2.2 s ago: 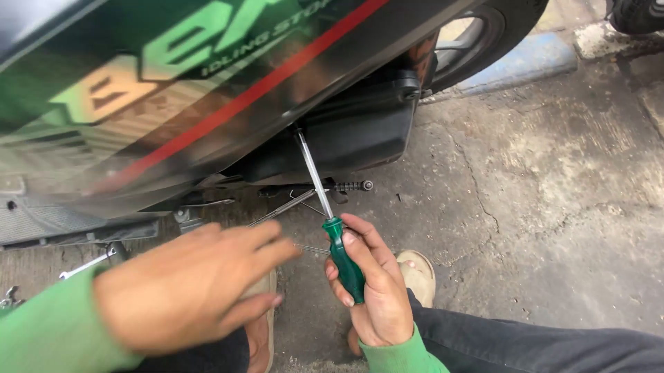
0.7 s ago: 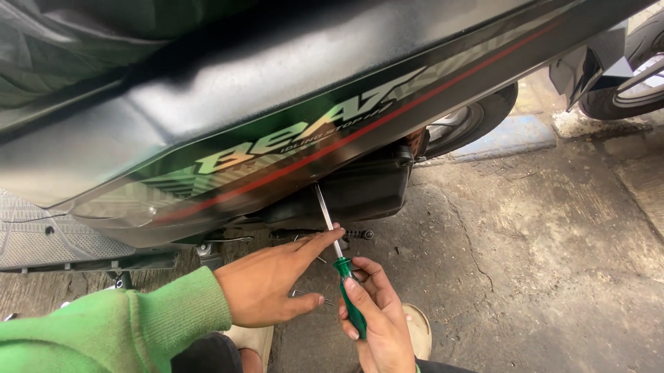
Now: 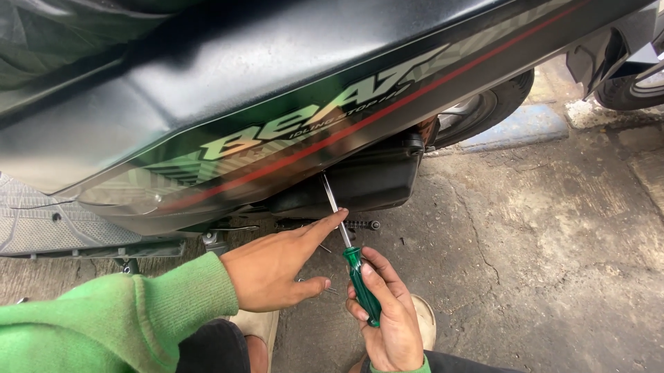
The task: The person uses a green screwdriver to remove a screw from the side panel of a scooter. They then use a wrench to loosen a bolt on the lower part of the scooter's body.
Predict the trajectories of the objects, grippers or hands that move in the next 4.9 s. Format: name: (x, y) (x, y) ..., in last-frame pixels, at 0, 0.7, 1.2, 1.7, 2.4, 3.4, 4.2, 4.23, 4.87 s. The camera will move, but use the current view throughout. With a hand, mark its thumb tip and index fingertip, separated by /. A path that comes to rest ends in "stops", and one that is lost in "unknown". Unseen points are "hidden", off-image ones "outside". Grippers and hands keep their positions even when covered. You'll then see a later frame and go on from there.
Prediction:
right hand: (366, 269)/(362, 250) (359, 272)/(351, 247) (373, 268)/(346, 259) (359, 271)/(358, 251) (372, 270)/(354, 252) (362, 271)/(335, 259) (370, 267)/(342, 257) (371, 267)/(337, 261) (360, 270)/(345, 257)

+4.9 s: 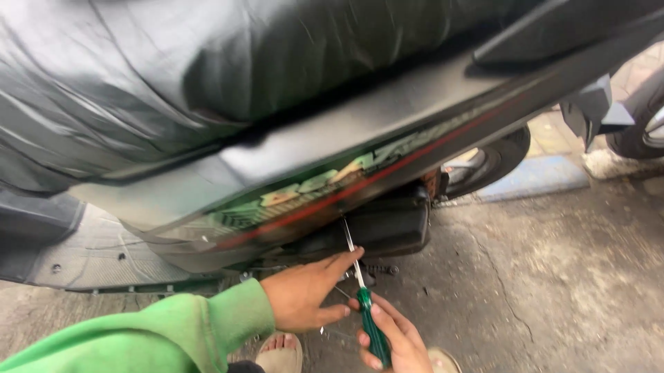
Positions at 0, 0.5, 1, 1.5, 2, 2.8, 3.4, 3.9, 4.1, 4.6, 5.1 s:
left hand: (346, 313)/(361, 248) (341, 314)/(357, 250) (344, 310)/(360, 248) (342, 302)/(365, 247) (345, 287)/(363, 240) (344, 289)/(360, 246) (345, 296)/(363, 250) (357, 314)/(371, 271) (368, 299)/(386, 278) (350, 272)/(350, 259) (342, 242)/(345, 217)

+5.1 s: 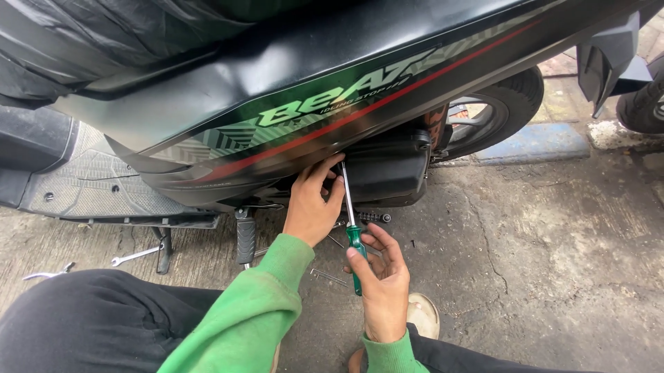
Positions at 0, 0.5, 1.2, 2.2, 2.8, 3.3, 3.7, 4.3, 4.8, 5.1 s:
green-handled screwdriver: (353, 232) (353, 233) (350, 237) (350, 294) (350, 280) (345, 292) (348, 292) (343, 262) (343, 262) (368, 275)
left hand: (338, 180)/(343, 155) (334, 183)/(343, 160) (348, 183)/(347, 164) (353, 267)/(361, 266) (347, 267)/(345, 237) (340, 285)/(334, 250) (343, 284)/(347, 263) (354, 298)/(374, 271) (303, 244)/(312, 258) (309, 263)/(307, 271)
right hand: (354, 251)/(368, 227) (347, 252)/(364, 228) (360, 248)/(355, 229) (349, 277)/(347, 283) (343, 282)/(347, 284) (343, 291)/(350, 289) (351, 275)/(348, 270) (395, 308)/(380, 295) (396, 255)/(401, 274) (372, 286)/(379, 277)

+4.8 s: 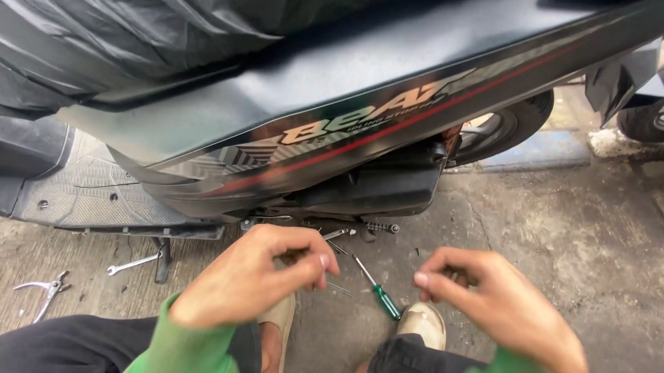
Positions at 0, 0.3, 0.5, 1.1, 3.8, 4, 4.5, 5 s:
green-handled screwdriver: (379, 290) (377, 290) (373, 293) (363, 301) (361, 320) (354, 303) (315, 275) (311, 255)
left hand: (324, 269)/(334, 284) (318, 279)/(316, 286) (326, 277)/(319, 275) (328, 221)/(295, 197) (359, 354)/(367, 358) (354, 335)/(363, 340) (323, 237)/(317, 229) (294, 204)/(285, 201)
right hand: (417, 277)/(421, 297) (378, 299)/(385, 289) (369, 303)/(376, 294) (366, 311)/(365, 306) (362, 323)/(358, 332) (352, 317)/(350, 311) (311, 266)/(328, 286) (314, 257)/(321, 256)

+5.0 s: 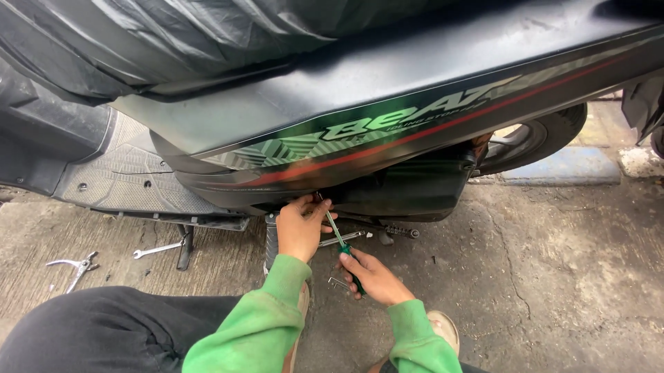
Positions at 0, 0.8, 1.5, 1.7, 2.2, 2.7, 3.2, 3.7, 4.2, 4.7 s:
green-handled screwdriver: (344, 249) (312, 271) (306, 256) (310, 246) (311, 243) (313, 239) (310, 246) (312, 249) (313, 242) (316, 247)
left hand: (326, 200)/(316, 196) (305, 208)/(312, 203) (310, 213)/(307, 197) (311, 213)/(304, 196) (314, 212)/(307, 196) (313, 212)/(307, 195) (326, 217)/(315, 196) (324, 218)/(326, 205) (322, 212)/(327, 203) (323, 216)/(315, 192)
right hand: (341, 252)/(346, 253) (304, 277)/(301, 289) (301, 260)/(297, 274) (309, 245)/(292, 254) (313, 242)/(296, 242) (312, 238)/(304, 240) (313, 237)/(295, 248) (318, 231)/(308, 251) (321, 236)/(315, 267) (323, 233)/(314, 255)

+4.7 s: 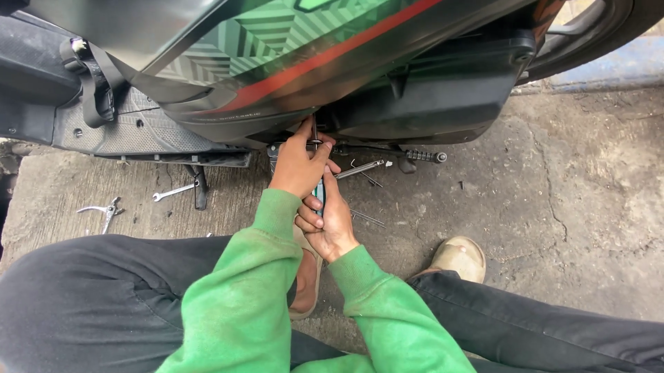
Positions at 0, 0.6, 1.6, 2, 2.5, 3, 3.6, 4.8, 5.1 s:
right hand: (326, 165)/(317, 191) (327, 163)/(317, 184) (327, 160)/(315, 185) (325, 161)/(309, 184) (317, 164)/(300, 183) (314, 170)/(303, 180) (316, 171)/(303, 184) (323, 170)/(307, 180) (315, 173)/(299, 193)

